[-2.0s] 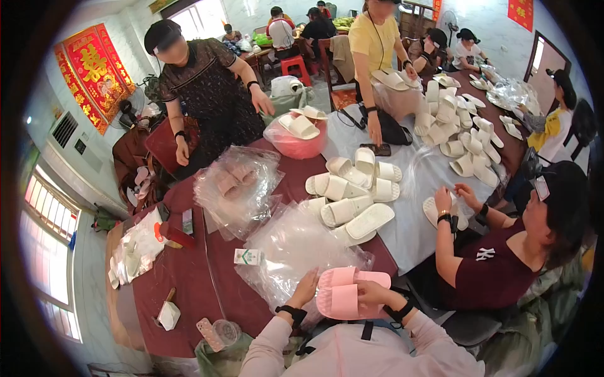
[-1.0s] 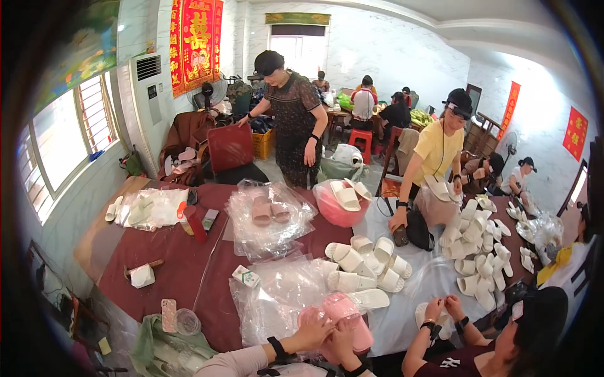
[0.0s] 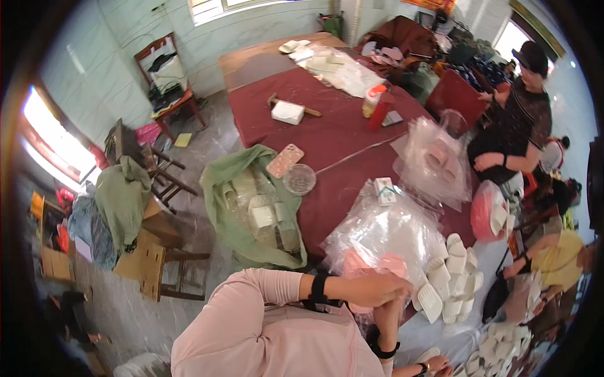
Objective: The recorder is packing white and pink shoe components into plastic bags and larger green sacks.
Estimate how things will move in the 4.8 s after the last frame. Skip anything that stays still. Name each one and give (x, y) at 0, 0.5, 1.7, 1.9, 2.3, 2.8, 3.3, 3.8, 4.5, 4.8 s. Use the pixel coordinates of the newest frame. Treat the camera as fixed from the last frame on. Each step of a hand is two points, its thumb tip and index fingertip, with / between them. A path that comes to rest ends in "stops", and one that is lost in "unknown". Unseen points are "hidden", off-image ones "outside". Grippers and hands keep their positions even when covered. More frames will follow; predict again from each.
pair of pink slippers: (373, 273) (294, 237) (237, 199) (239, 194) (243, 193) (243, 193) (243, 193) hidden hidden hidden
clear plastic bag: (373, 275) (297, 240) (234, 202) (236, 197) (244, 195) (244, 195) (244, 195) hidden hidden hidden
filled green woven sack: (255, 209) (247, 198) (251, 208) (256, 204) (257, 212) stops
left hand: (400, 296)/(413, 290) (231, 205)/(231, 188) (197, 183)/(197, 175) (197, 177)/(198, 175) (202, 173)/(202, 172) (230, 169)/(229, 160) (349, 263)/(361, 255) (340, 266)/(348, 264) (351, 255)/(358, 255) (351, 260)/(359, 262)
right hand: (376, 296)/(381, 285) (321, 251)/(316, 248) (223, 221)/(226, 220) (222, 221)/(220, 215) (250, 238)/(257, 227) (290, 249)/(297, 243) (346, 294)/(349, 291) (375, 291)/(375, 287) (376, 293)/(376, 293) (364, 295)/(366, 293)

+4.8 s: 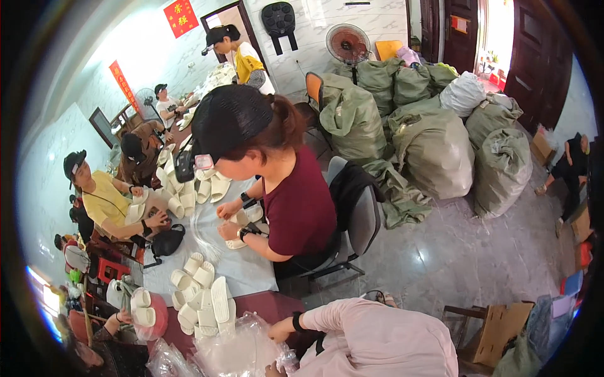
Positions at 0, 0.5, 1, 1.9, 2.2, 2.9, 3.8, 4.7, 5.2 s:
empty green woven sack: (398, 196) (398, 196) (398, 196) (398, 196) (386, 193) (398, 212) (472, 328) hidden hidden
left hand: (283, 365)/(277, 361) (352, 305)/(350, 298) (387, 225)/(385, 210) (377, 238)/(371, 234) (378, 230)/(368, 236) (420, 240)/(403, 230) (477, 325)/(473, 335) unknown
right hand: (279, 341)/(277, 339) (377, 301)/(373, 302) (422, 249)/(420, 247) (394, 195)/(391, 192) (393, 193)/(394, 192) (420, 231)/(419, 234) (467, 329)/(466, 338) outside (415, 375)/(407, 375)

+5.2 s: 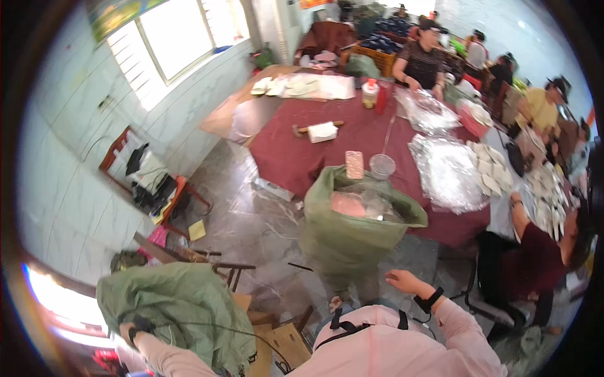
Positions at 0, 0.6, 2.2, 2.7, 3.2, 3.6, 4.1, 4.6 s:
empty green woven sack: (179, 311) (200, 277) hidden hidden hidden hidden hidden hidden
white slipper: hidden hidden (499, 186) (499, 186) (499, 186) (484, 201) (497, 191) (483, 166)
left hand: (136, 313)/(133, 312) (146, 236)/(139, 232) (467, 196)/(474, 191) (452, 179)/(456, 174) (443, 202)/(450, 195) (432, 217)/(437, 209) stops
right hand: (392, 279)/(392, 274) (396, 291)/(396, 287) unknown

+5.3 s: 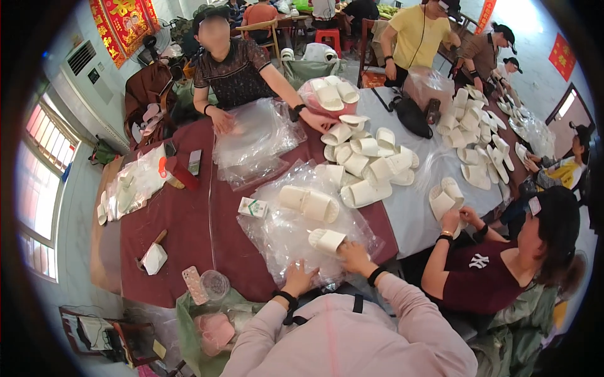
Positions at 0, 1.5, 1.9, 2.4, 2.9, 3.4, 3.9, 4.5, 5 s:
white slipper: (330, 242) (353, 217) (353, 217) (353, 217) (353, 217) (353, 217) (359, 216) (364, 277) (382, 287)
white slipper: (309, 203) (365, 196) (369, 182) (354, 183) (371, 195) (364, 200) (360, 193) (351, 246) (374, 253)
left hand: (314, 279)/(319, 268) (313, 279)/(315, 267) (312, 280)/(316, 267) (315, 277)/(315, 267) (311, 278)/(313, 267) (313, 277)/(314, 267) (315, 278)/(314, 266) (319, 274)/(320, 267) (329, 253)/(324, 249)
right hand: (343, 260)/(340, 250) (358, 200)/(360, 202) (365, 200)/(365, 197) (363, 201)/(362, 196) (364, 196)/(362, 191) (355, 216)/(352, 210) (369, 211)/(361, 203) (370, 251)/(361, 248) (391, 259)/(383, 256)

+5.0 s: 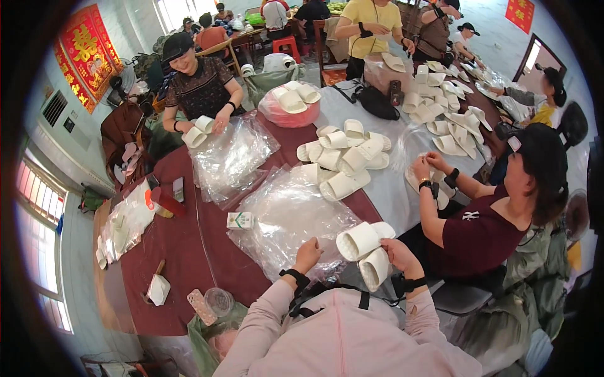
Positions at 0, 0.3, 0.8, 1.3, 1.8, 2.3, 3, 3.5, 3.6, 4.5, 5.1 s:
filled green woven sack: (215, 339) (215, 339) (215, 339) (215, 339) (215, 339) (215, 339) (215, 339) (235, 360) (237, 359) (247, 339) (259, 338)
white slipper: (376, 268) (378, 275) (360, 264) (336, 229) (329, 241) (313, 300) (244, 357) outside (231, 375) (248, 349) (253, 348)
white slipper: (364, 239) (365, 248) (368, 237) (317, 243) (306, 258) (300, 315) (261, 374) outside outside (239, 370) (244, 359)
clear plastic bag: (297, 224) (298, 228) (303, 235) (320, 235) (318, 249) (300, 304) (254, 361) outside (244, 376) (244, 357) (248, 354)
left hand: (322, 249)/(316, 246) (325, 252)/(324, 249) (335, 257)/(335, 242) (349, 260)/(353, 244) (335, 276)/(312, 264) (321, 320)/(302, 302) (241, 376)/(228, 376) outside outside outside outside
right hand: (382, 241)/(374, 240) (382, 249)/(374, 250) (363, 248)/(355, 247) (350, 243)/(336, 233) (327, 251)/(317, 247) (314, 274)/(317, 285) (260, 344)/(266, 347) outside (241, 372)/(248, 370) (263, 371)/(255, 371) (297, 312)/(292, 309)

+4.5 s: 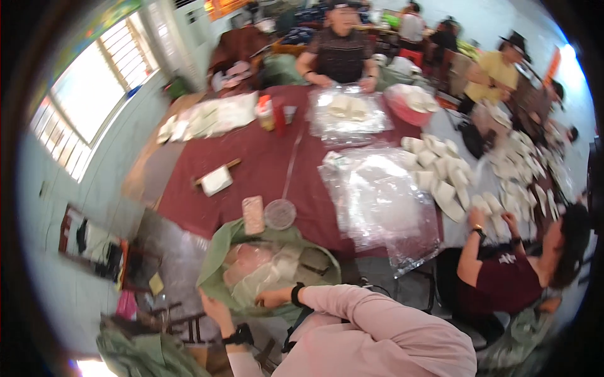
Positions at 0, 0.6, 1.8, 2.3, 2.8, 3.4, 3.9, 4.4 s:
white slipper: (255, 286) (269, 277) stops
clear plastic bag: (413, 243) (413, 243) (413, 243) (369, 294) (389, 292) (446, 227) (413, 193) (385, 194)
left hand: (212, 295)/(200, 285) (205, 284)/(192, 271) (372, 223)/(376, 215) (366, 222)/(369, 214) (368, 229)/(373, 221) (377, 236)/(376, 229) (390, 223)/(388, 213) (360, 187)/(359, 186)
right hand: (265, 304)/(254, 301) (339, 264)/(335, 260) (360, 337)/(364, 334) (327, 310)/(323, 312) (360, 318)/(360, 318) (421, 235)/(429, 228) (390, 182)/(392, 187) (389, 180)/(390, 168)

